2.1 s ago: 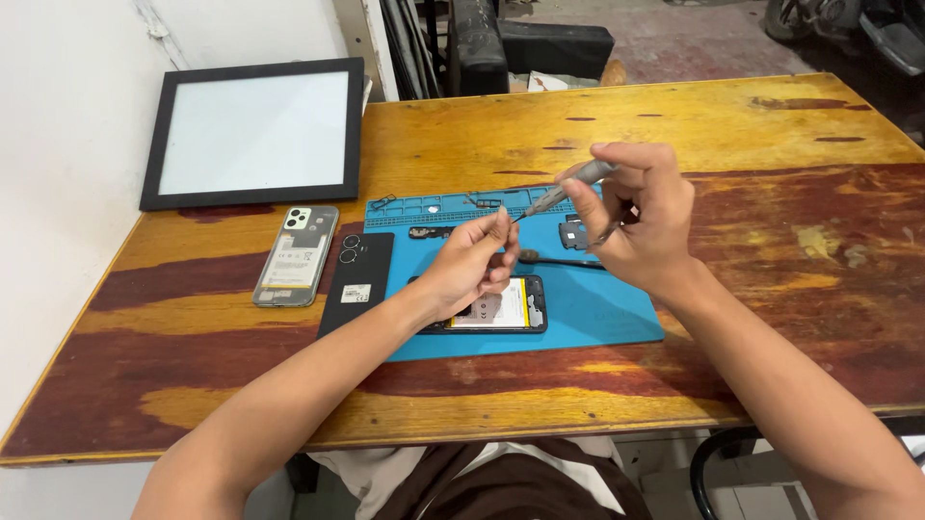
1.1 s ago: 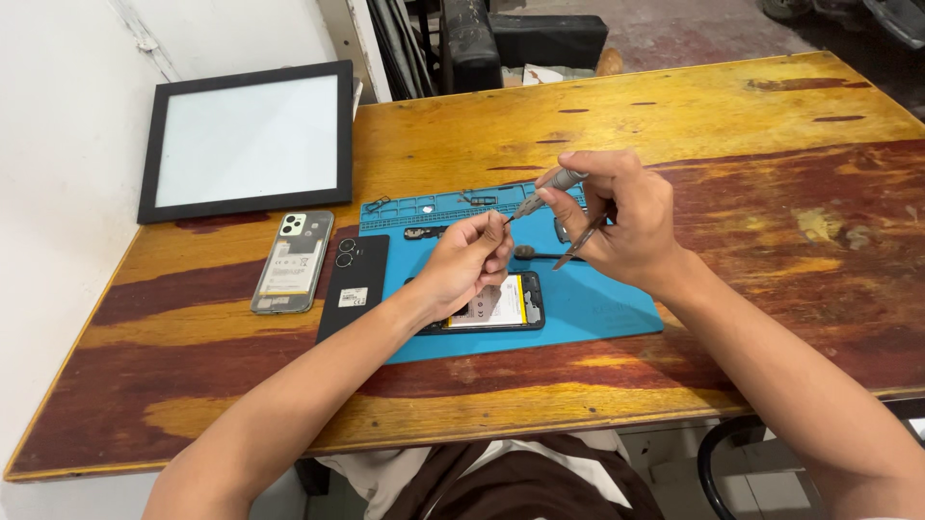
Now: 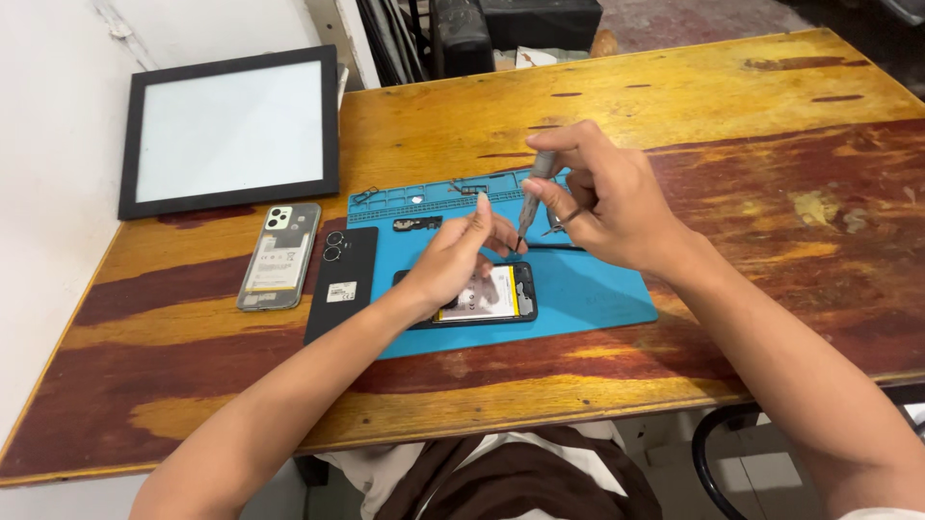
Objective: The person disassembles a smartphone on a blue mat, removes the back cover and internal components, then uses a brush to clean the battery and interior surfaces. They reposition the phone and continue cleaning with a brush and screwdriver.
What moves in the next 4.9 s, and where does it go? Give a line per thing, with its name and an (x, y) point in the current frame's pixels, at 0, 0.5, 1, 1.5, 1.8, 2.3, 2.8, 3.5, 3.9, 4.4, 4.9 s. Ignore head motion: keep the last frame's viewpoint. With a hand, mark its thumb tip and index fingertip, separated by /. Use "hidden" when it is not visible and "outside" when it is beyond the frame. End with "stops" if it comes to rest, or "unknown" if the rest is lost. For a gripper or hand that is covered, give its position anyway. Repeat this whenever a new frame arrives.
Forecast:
gray precision screwdriver: (535, 188) (520, 239) (519, 255) (520, 259) (533, 253) (529, 281) (535, 276) (539, 259) (537, 258) (539, 243) (518, 218)
metal tweezers: (567, 220) (556, 244) (551, 254) (548, 257) (558, 264) (533, 254) (537, 280) (537, 271) (536, 271) (532, 263) (552, 237)
left hand: (484, 198)/(516, 250) (491, 215)/(524, 285) (499, 226)/(527, 291) (500, 229)/(529, 291) (505, 233)/(520, 265) (411, 217)/(407, 209) (440, 257)/(440, 248) (439, 214)/(429, 220) (464, 228)/(453, 226) (474, 223)/(457, 231) (475, 206)/(475, 235)
right hand: (531, 190)/(536, 143) (515, 241)/(504, 201) (511, 254)/(503, 220) (514, 258)/(506, 221) (519, 275)/(526, 242) (512, 260)/(515, 256) (493, 301)/(519, 295) (500, 285)/(518, 282) (483, 282)/(529, 279) (498, 257)/(535, 262) (508, 215)/(521, 207)

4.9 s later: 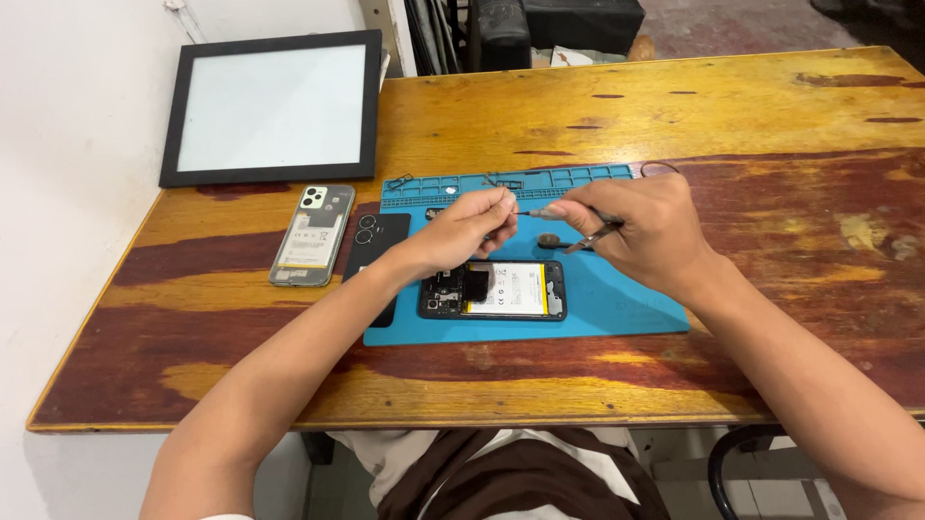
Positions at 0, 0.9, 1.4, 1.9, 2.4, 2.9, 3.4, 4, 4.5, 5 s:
gray precision screwdriver: (561, 215) (563, 214) (561, 213) (561, 213) (562, 214) (561, 205) (455, 213) (429, 230) stops
metal tweezers: (594, 237) (589, 235) (591, 234) (593, 232) (597, 228) (598, 213) (429, 179) (394, 202) (395, 209) (393, 216)
left hand: (513, 200)/(509, 229) (517, 201)/(510, 235) (516, 199)/(510, 231) (518, 201)/(510, 230) (519, 205)/(514, 230) (510, 201)/(502, 219) (416, 194)/(443, 260) (409, 202)/(432, 261) (412, 205)/(436, 258) (397, 188)/(428, 248)
right hand: (551, 211)/(564, 204) (552, 208)/(563, 201) (554, 206)/(562, 200) (553, 205)/(561, 198) (556, 201)/(564, 198) (552, 187)/(557, 189) (423, 184)/(443, 197) (407, 207)/(409, 214) (409, 215)/(409, 218) (398, 229)/(409, 226)

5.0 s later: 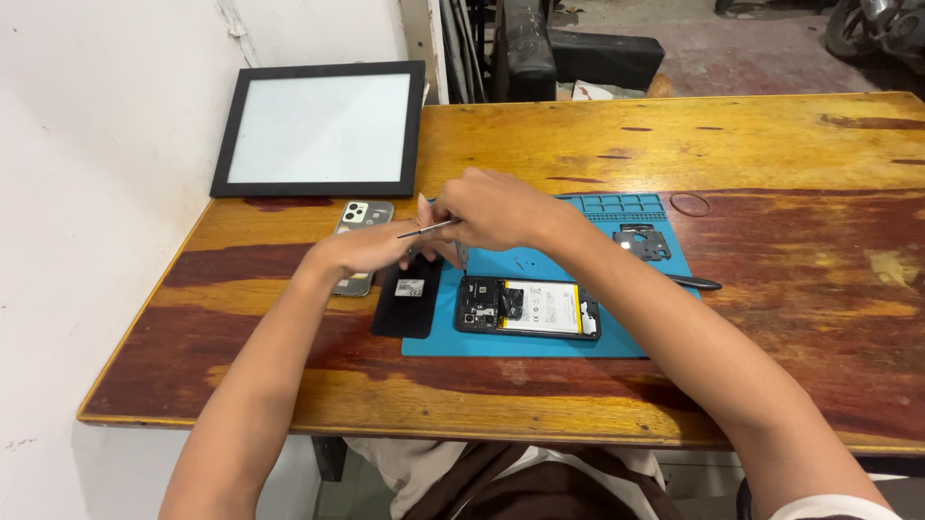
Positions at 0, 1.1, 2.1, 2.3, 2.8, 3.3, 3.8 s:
gray precision screwdriver: (461, 246) (492, 203) (480, 177) (478, 179) (478, 178) (479, 178) (471, 212)
metal tweezers: (429, 228) (464, 174) (464, 158) (464, 159) (463, 160) (463, 160) (446, 189)
left hand: (434, 202)/(457, 261) (469, 242)/(458, 251) (455, 205)/(454, 227) (455, 205)/(455, 229) (454, 205)/(455, 228) (454, 205)/(457, 225) (467, 235)/(467, 254)
right hand: (434, 240)/(443, 238) (454, 188)/(484, 185) (453, 164)/(471, 163) (451, 166)/(473, 166) (451, 167)/(471, 165) (453, 164)/(469, 162) (450, 198)/(464, 190)

